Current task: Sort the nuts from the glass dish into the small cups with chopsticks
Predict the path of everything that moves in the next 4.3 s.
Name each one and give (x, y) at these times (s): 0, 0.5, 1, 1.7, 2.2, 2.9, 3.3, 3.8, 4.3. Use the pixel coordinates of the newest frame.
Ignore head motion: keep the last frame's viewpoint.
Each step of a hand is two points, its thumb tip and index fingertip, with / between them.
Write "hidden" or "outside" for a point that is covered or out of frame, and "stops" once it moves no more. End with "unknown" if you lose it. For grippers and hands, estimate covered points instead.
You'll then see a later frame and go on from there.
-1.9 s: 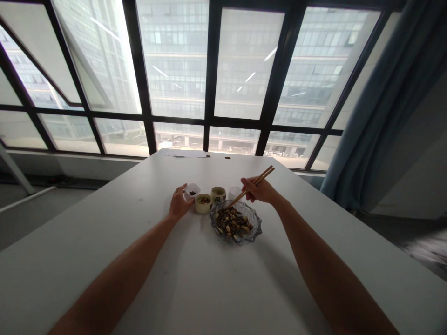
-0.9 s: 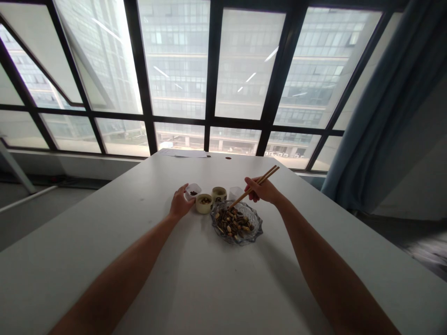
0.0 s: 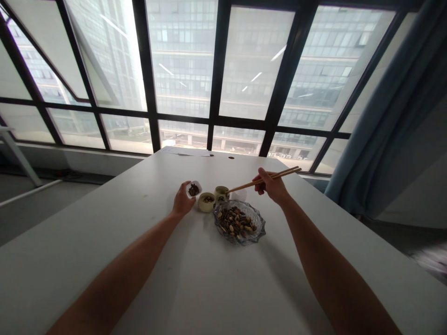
pair of wooden chopsticks: (264, 181) (241, 179) (245, 178) (257, 187) stops
right hand: (258, 167)/(254, 181) (236, 167)/(229, 177) (242, 166)/(235, 178) (247, 179)/(250, 193) (246, 179)/(249, 193) (245, 181)/(252, 194) (241, 184)/(248, 194) (243, 184)/(249, 195) (245, 181)/(251, 193)

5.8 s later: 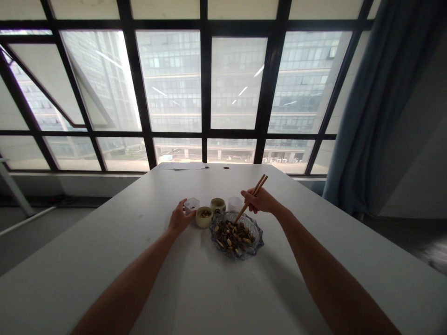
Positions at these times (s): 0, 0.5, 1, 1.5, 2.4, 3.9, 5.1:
pair of wooden chopsticks: (251, 198) (252, 197) (242, 189) (220, 189) (240, 203) (250, 192) (256, 195)
left hand: (195, 210)/(187, 199) (194, 210)/(185, 198) (192, 210)/(186, 196) (193, 211)/(187, 197) (192, 208)/(184, 197) (207, 226)/(206, 202) (204, 220)/(208, 209)
right hand: (238, 192)/(246, 204) (240, 189)/(247, 201) (235, 176)/(232, 189) (211, 182)/(213, 193) (225, 203)/(233, 211) (247, 179)/(247, 192) (247, 182)/(251, 198)

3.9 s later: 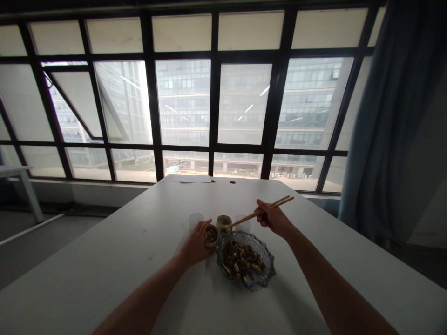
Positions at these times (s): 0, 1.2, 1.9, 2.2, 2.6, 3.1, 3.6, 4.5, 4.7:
pair of wooden chopsticks: (260, 212) (266, 216) (262, 222) (262, 221) (260, 221) stops
left hand: (213, 247)/(213, 220) (210, 240)/(214, 227) (209, 241)/(216, 228) (210, 241)/(216, 228) (210, 241)/(216, 228) (210, 241)/(215, 228) (212, 240)/(214, 225) (215, 243)/(210, 223) (215, 243)/(210, 223)
right hand: (256, 198)/(256, 212) (257, 202)/(260, 218) (248, 218)/(260, 229) (248, 215)/(258, 227) (247, 215)/(256, 227) (246, 217)/(254, 228) stops

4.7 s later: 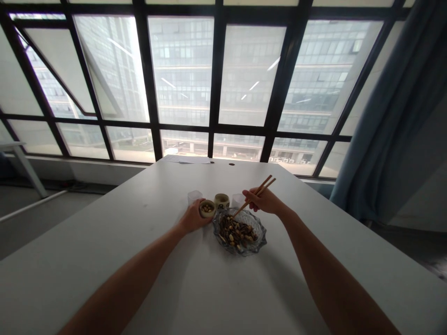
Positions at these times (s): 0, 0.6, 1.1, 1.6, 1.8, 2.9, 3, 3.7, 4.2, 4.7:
pair of wooden chopsticks: (254, 196) (254, 198) (254, 198) (254, 199) (255, 198) (258, 188) (252, 192) (252, 200) (246, 202) (256, 192)
right hand: (241, 192)/(247, 203) (241, 194)/(247, 204) (240, 194)/(248, 204) (241, 193)/(250, 205) (240, 195)/(249, 206) (250, 180)/(247, 190) (247, 182)/(246, 192) (237, 196)/(245, 207) (229, 202)/(238, 211) (244, 184)/(246, 197)

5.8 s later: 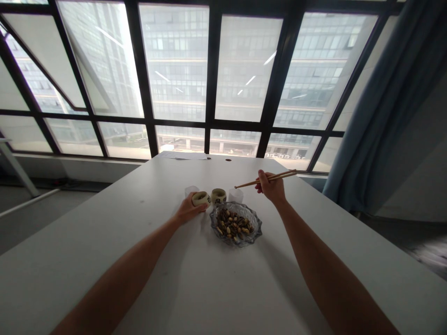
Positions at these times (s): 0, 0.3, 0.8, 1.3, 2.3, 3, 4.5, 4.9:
pair of wooden chopsticks: (265, 180) (266, 180) (261, 180) (248, 194) (243, 195) (244, 193) (256, 184) (259, 182)
left hand: (207, 204)/(203, 195) (208, 206)/(202, 195) (210, 212)/(205, 196) (209, 215)/(206, 196) (210, 215)/(206, 196) (210, 215)/(207, 196) (193, 198)/(192, 192) (191, 197)/(192, 197)
right hand: (258, 169)/(256, 180) (259, 170)/(256, 180) (253, 171)/(254, 183) (237, 189)/(241, 199) (229, 194)/(235, 203) (233, 188)/(238, 199) (248, 174)/(248, 186) (252, 172)/(250, 184)

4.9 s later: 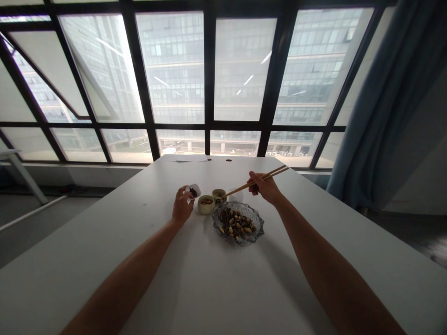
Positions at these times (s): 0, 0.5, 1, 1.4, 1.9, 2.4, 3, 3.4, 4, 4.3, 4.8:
pair of wooden chopsticks: (257, 181) (238, 185) (239, 180) (249, 190) (249, 190) (261, 180) (216, 179) (243, 181) (246, 193) (251, 186) (249, 189)
left hand: (193, 199)/(193, 199) (196, 198)/(191, 185) (196, 200)/(189, 186) (195, 201)/(188, 189) (195, 199)/(190, 188) (193, 200)/(186, 186) (195, 199)/(188, 187) (195, 199)/(187, 187) (201, 200)/(198, 194) (210, 209)/(206, 195) (211, 210)/(208, 195)
right hand: (249, 171)/(249, 183) (233, 172)/(228, 183) (232, 172)/(230, 183) (237, 184)/(243, 196) (236, 184)/(243, 197) (257, 166)/(256, 178) (207, 171)/(210, 183) (232, 172)/(234, 186) (231, 194)/(241, 200) (237, 184)/(245, 193) (233, 189)/(243, 197)

